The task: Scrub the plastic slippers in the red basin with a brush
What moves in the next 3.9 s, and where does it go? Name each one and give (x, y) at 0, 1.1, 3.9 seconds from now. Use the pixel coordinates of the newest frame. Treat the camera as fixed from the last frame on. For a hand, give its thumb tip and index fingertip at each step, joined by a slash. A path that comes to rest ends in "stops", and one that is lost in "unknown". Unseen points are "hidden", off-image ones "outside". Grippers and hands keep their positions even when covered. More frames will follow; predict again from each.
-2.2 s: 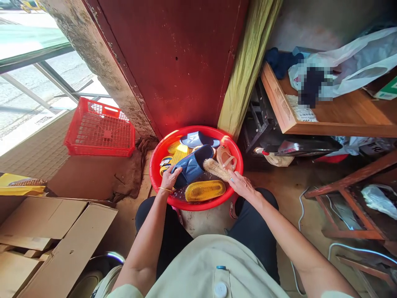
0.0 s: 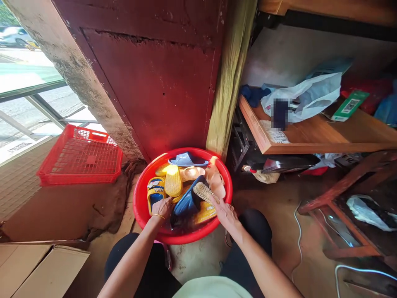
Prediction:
scrub brush with blue handle: (208, 195) (195, 214) (194, 203)
navy blue slipper: (188, 201) (165, 200) (165, 200)
yellow cartoon slipper with teal insole: hidden (173, 191) (162, 206)
left hand: (172, 204)/(171, 204) (182, 201)/(181, 207) (166, 190)/(170, 195)
right hand: (220, 209)/(210, 197) (193, 216)/(189, 207) (201, 206)/(190, 205)

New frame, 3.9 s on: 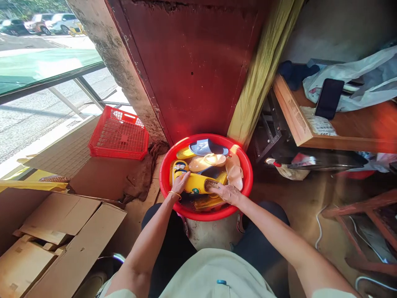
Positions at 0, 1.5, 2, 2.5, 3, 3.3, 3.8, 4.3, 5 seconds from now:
scrub brush with blue handle: (214, 187) hidden hidden (217, 183) (212, 187) (203, 183) (215, 200) (245, 204) (239, 189)
small yellow slipper with blue insole: (180, 171) (180, 171) (180, 170) (181, 175) (186, 167) (187, 161) (205, 172) (220, 172) (220, 179)
yellow cartoon slipper with teal insole: (193, 164) (193, 164) (193, 164) (193, 164) (193, 164) (193, 164) (193, 164) (193, 164) (179, 168)
yellow cartoon slipper with teal insole: (200, 184) (204, 187) (208, 188) stops
left hand: (189, 172)/(192, 177) (196, 181)/(194, 182) (189, 176)/(182, 172) (180, 178)/(177, 173) (180, 174)/(174, 165) (184, 168)/(177, 160) (203, 175)/(199, 168) (213, 171)/(212, 166) (188, 173)/(180, 166)

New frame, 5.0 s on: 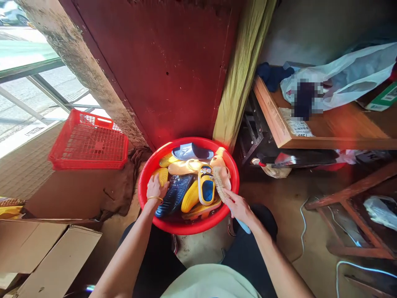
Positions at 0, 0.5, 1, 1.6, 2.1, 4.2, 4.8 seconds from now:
scrub brush with blue handle: (226, 195) (223, 199) (214, 196) (202, 217) (205, 222) (201, 184) (211, 189)
navy blue slipper: (174, 195) (174, 195) (174, 195) (174, 195) (174, 195) (166, 183) (163, 170)
yellow cartoon slipper with teal insole: (161, 177) (164, 179) (171, 177) (191, 190) (187, 190) (193, 183) (193, 183)
left hand: (171, 183)/(162, 175) (165, 184)/(163, 184) (166, 177)/(168, 172) (188, 192)/(186, 188) (188, 189)/(185, 185) (160, 196)/(163, 181) (158, 167)/(155, 157)
right hand: (225, 199)/(222, 190) (221, 205)/(218, 195) (213, 204)/(210, 193) (197, 209)/(192, 208) (206, 224)/(199, 219) (203, 194)/(200, 183) (212, 196)/(209, 187)

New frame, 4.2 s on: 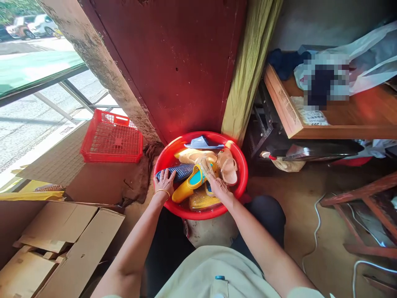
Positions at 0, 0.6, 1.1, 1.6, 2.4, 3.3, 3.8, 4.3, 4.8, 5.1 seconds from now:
scrub brush with blue handle: (210, 174) (219, 179) (210, 164) (215, 177) (222, 180) (229, 178) (233, 180) (237, 184) stops
navy blue slipper: (177, 173) (174, 160) (203, 166) (198, 169) (193, 163) (186, 170) (186, 169) (181, 167) stops
yellow cartoon slipper with teal insole: (190, 183) (190, 183) (190, 183) (190, 183) (190, 183) (190, 183) (190, 183) (206, 174) stops
left hand: (172, 184)/(174, 172) (169, 157)/(167, 148) (189, 171)/(187, 168) (186, 174)/(184, 172) (179, 169)/(172, 163) (192, 179)/(194, 176) (192, 181)/(192, 174) (213, 179)/(211, 170) (198, 176)/(199, 173) (200, 177)/(199, 171)
right hand: (212, 183)/(209, 173) (220, 186)/(217, 177) (212, 179)/(208, 168) (223, 194)/(217, 183) (227, 189)/(223, 181) (232, 186)/(226, 177) (233, 183)/(230, 186) (236, 182)/(232, 179) stops

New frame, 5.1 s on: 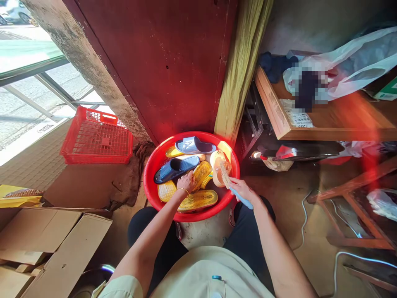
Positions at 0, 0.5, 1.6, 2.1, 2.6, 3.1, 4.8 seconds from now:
scrub brush with blue handle: (230, 184) (230, 184) (210, 199) (203, 202) (222, 186) (224, 182) (217, 185)
navy blue slipper: (195, 146) (195, 146) (195, 146) (195, 146) (195, 146) (193, 146) (194, 178)
yellow cartoon slipper with teal insole: (200, 175) (196, 176) (184, 179) (190, 179) (185, 179) stops
large yellow slipper: (173, 151) (173, 151) (173, 151) (173, 151) (173, 151) (173, 151) (186, 147)
left hand: (193, 179)/(192, 172) (207, 183)/(208, 178) (172, 181)/(174, 177) (184, 186)/(183, 179) (192, 166)/(190, 159) (192, 145)/(187, 150) (186, 151)/(185, 148)
right hand: (228, 183)/(226, 178) (229, 183)/(226, 178) (215, 211)/(208, 203) (198, 196)/(193, 198) (221, 186)/(220, 178) (222, 178)/(218, 177) (214, 183)/(209, 179)

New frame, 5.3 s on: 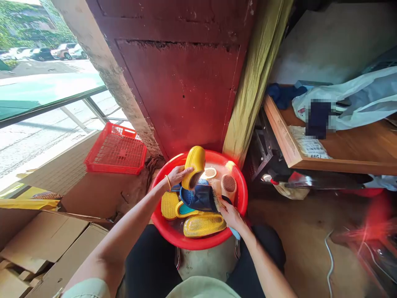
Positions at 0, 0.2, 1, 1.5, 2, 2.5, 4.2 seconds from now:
scrub brush with blue handle: (223, 209) (221, 204) (205, 216) (214, 225) (220, 212) (237, 198) (220, 199)
large yellow slipper: (194, 167) (193, 180) (195, 189) (196, 179) (199, 173) (197, 174) hidden
peach pink slipper: (228, 187) (228, 187) (228, 187) (228, 187) (228, 187) (228, 187) (211, 184)
left hand: (194, 169)/(193, 173) (193, 177)/(195, 176) (193, 187)/(195, 187) (193, 177)/(192, 174) (205, 178)/(202, 170) (199, 189)/(199, 181) (206, 193)/(210, 184)
right hand: (220, 208)/(217, 200) (217, 201)/(216, 191) (200, 201)/(195, 197) (217, 235)/(210, 228) (226, 224)/(222, 213) (238, 208)/(236, 197) (226, 210)/(222, 199)

